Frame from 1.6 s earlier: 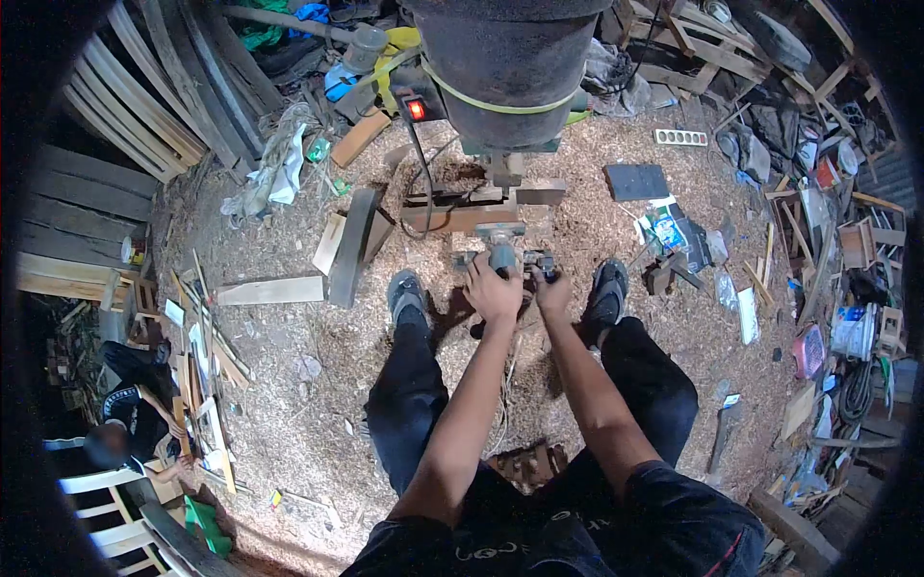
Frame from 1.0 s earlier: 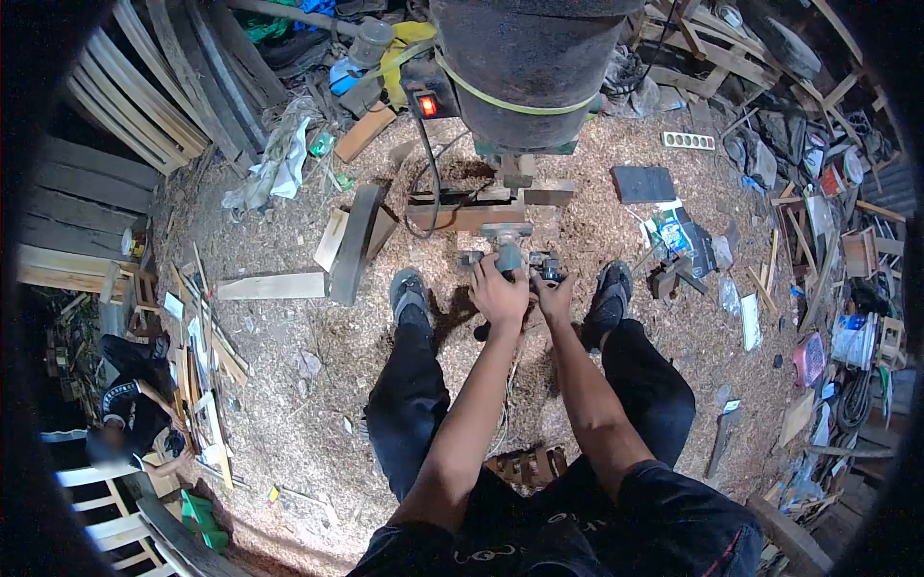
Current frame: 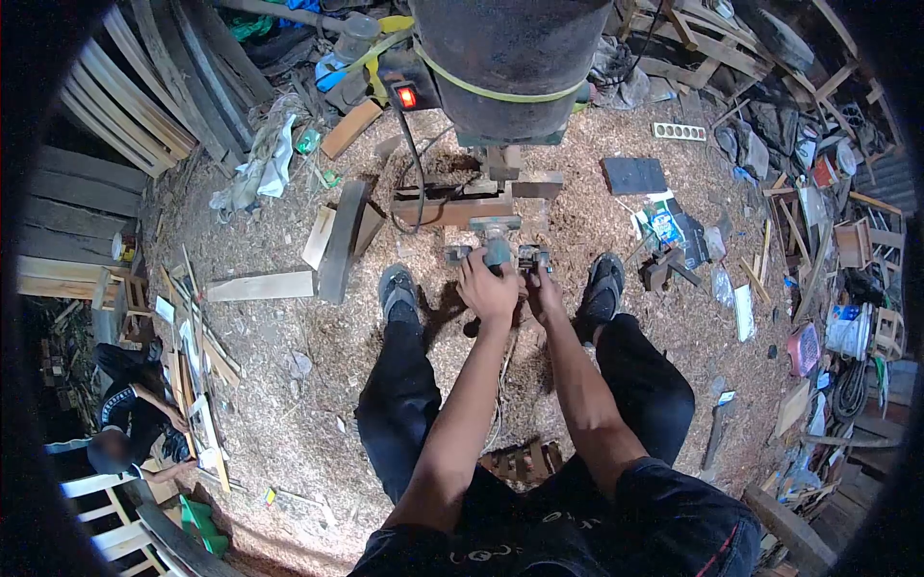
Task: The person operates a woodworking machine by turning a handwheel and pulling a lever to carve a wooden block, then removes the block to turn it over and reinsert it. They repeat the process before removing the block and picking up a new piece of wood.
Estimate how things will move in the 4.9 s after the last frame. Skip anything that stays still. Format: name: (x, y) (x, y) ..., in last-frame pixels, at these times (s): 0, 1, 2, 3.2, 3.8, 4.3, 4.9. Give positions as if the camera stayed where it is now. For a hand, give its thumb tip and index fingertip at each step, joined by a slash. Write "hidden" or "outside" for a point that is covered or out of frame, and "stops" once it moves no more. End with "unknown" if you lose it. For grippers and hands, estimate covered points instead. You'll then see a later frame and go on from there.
teal lever with black grip: hidden hidden hidden outside hidden hidden (641, 333)
metal vise handwheel: (498, 276) (497, 276) (498, 275) (497, 296) stops
right hand: (539, 263)/(527, 267) (534, 260)/(527, 270) (544, 260)/(530, 267) outside unknown

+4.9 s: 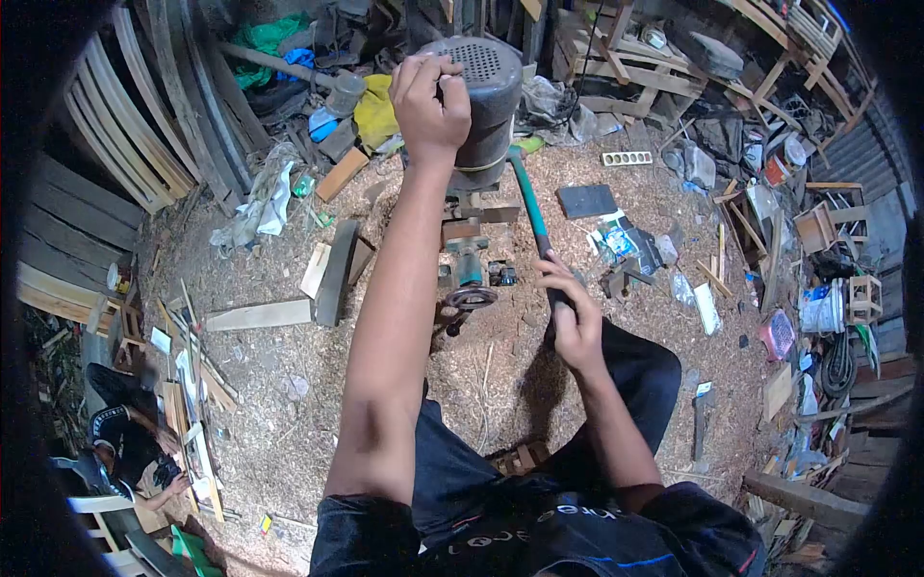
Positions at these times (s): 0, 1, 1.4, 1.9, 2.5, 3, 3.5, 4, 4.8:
teal lever with black grip: (540, 235) (519, 244) (535, 239) (526, 69) (514, 87) stops
left hand: (446, 74)/(454, 65) (447, 97)/(457, 88) (445, 78)/(457, 72) (441, 26)/(454, 23) (434, 14)/(444, 4) (428, 145)/(401, 106) (452, 319)/(440, 310) (447, 302)/(430, 278) (384, 224)/(369, 173)
right hand: (554, 306)/(543, 286) (514, 291)/(528, 272) (545, 281)/(554, 249) (523, 6)/(529, 4) (515, 64)/(521, 68) (537, 119)/(537, 116) (481, 314)/(485, 296) (471, 296)/(480, 260) (443, 202)/(413, 154)

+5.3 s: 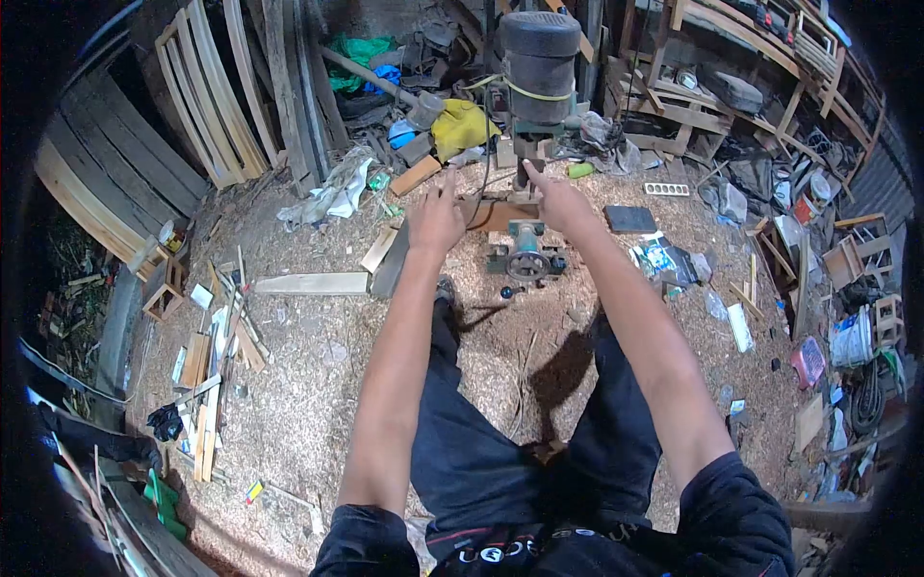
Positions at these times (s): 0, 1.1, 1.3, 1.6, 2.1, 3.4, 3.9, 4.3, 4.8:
left hand: (455, 208)/(448, 167) (499, 294)/(483, 283) (510, 288)/(498, 280) (514, 293)/(512, 282) (521, 297)/(511, 287) (506, 243)/(511, 258) (519, 237)/(520, 248) (526, 247)/(517, 255) (521, 226)/(524, 239)
right hand: (547, 202)/(529, 160) (535, 284)/(552, 247) (537, 279)/(553, 247) (532, 273)/(543, 251) (545, 280)/(556, 249) (526, 240)/(533, 254) (546, 255)/(541, 266) (548, 265)/(541, 276) (555, 279)/(555, 288)

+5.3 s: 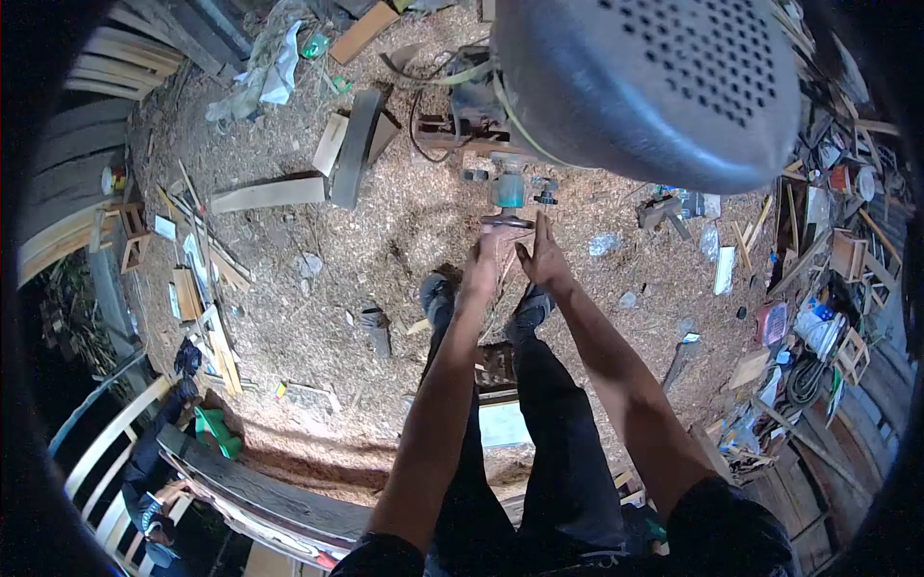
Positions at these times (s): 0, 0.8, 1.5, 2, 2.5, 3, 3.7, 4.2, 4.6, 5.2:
white-topped wooden stool: (501, 415) (501, 415) (519, 425) (572, 433) (609, 402) (598, 402) stops
left hand: (492, 230)/(500, 226) (488, 308)/(491, 296) (509, 414)/(507, 395) (570, 428)/(574, 405) (615, 405)/(613, 379) (480, 286)/(464, 267) (502, 218)/(500, 193) (492, 224)/(501, 210) (499, 240)/(498, 215) (491, 227)/(493, 207)
right hand: (515, 246)/(538, 212) (540, 341)/(552, 335) (505, 430)/(509, 435) (558, 439)/(559, 441) (603, 418)/(600, 418) (551, 327)/(580, 315) (529, 217)/(527, 210) (530, 220)/(529, 206) (525, 245)/(535, 227) (520, 258)/(532, 234)

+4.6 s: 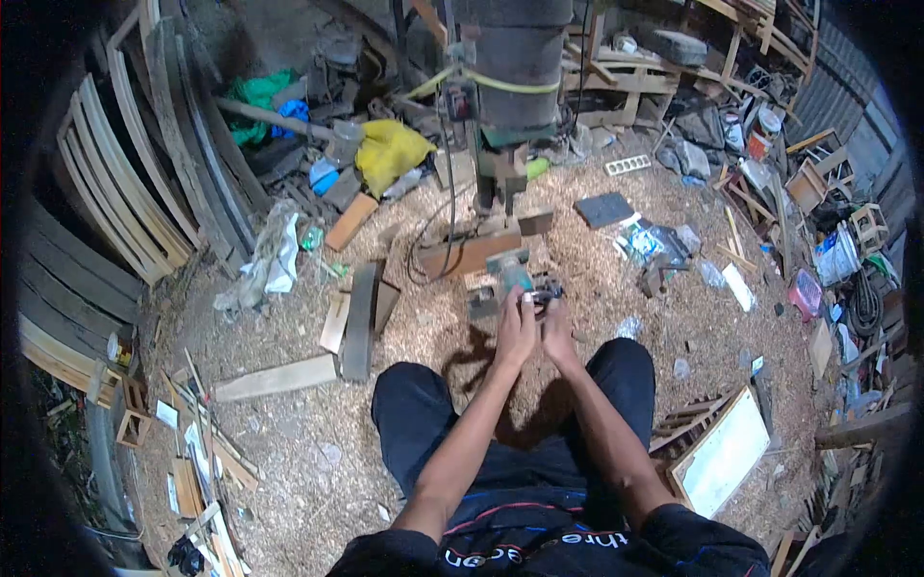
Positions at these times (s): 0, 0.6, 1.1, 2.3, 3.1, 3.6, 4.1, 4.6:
carved wooden block: (469, 250) (469, 250) (469, 250) (469, 250) (476, 246) (487, 240) (522, 237) (476, 249)
left hand: (523, 297)/(512, 284) (511, 297)/(506, 288) (527, 307)/(520, 292) (520, 307)/(513, 290) (453, 262)/(434, 264) (456, 244)/(443, 247) (493, 240)/(470, 240) (442, 251)/(414, 258)
right hand: (550, 305)/(552, 291) (550, 301)/(550, 281) (547, 302)/(547, 291) (543, 297)/(547, 287) (522, 242)/(535, 233) (530, 220)/(534, 224) (561, 218)/(565, 221) (532, 230)/(523, 234)

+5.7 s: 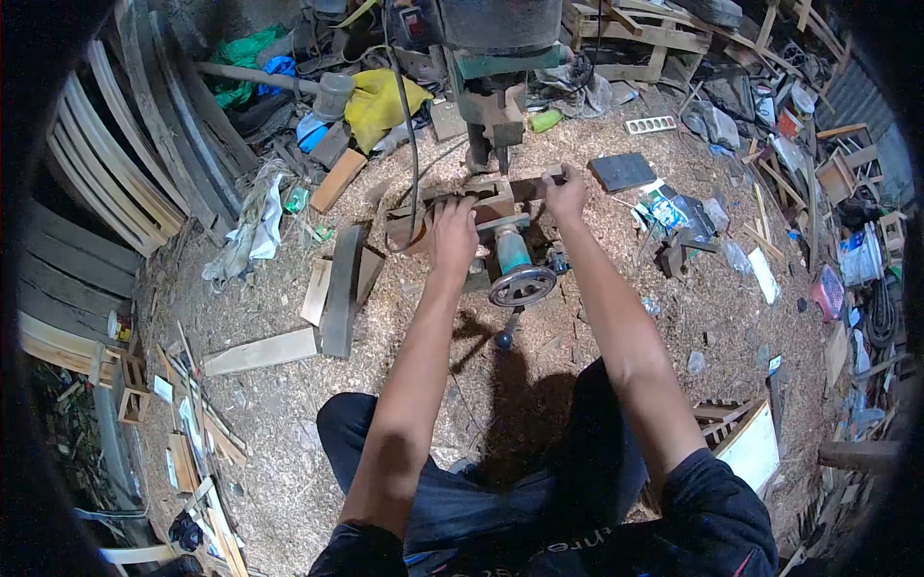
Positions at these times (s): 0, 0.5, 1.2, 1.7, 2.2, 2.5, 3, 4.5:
carved wooden block: (453, 218) (455, 216) (481, 208) (495, 203) (563, 192) (572, 207) (505, 246) (466, 285)
left hand: (473, 213)/(471, 197) (458, 226)/(444, 206) (510, 209)/(485, 191) (532, 227)/(507, 193) (526, 245)/(494, 207) (530, 237)/(494, 204) (440, 261)/(429, 232) (413, 339)/(387, 262)
right hand: (547, 176)/(561, 166) (500, 190)/(517, 193) (529, 172)/(545, 183) (554, 174)/(568, 183) (622, 182)/(629, 180) (642, 202)/(651, 189) (608, 276)/(617, 236) (563, 276)/(591, 224)

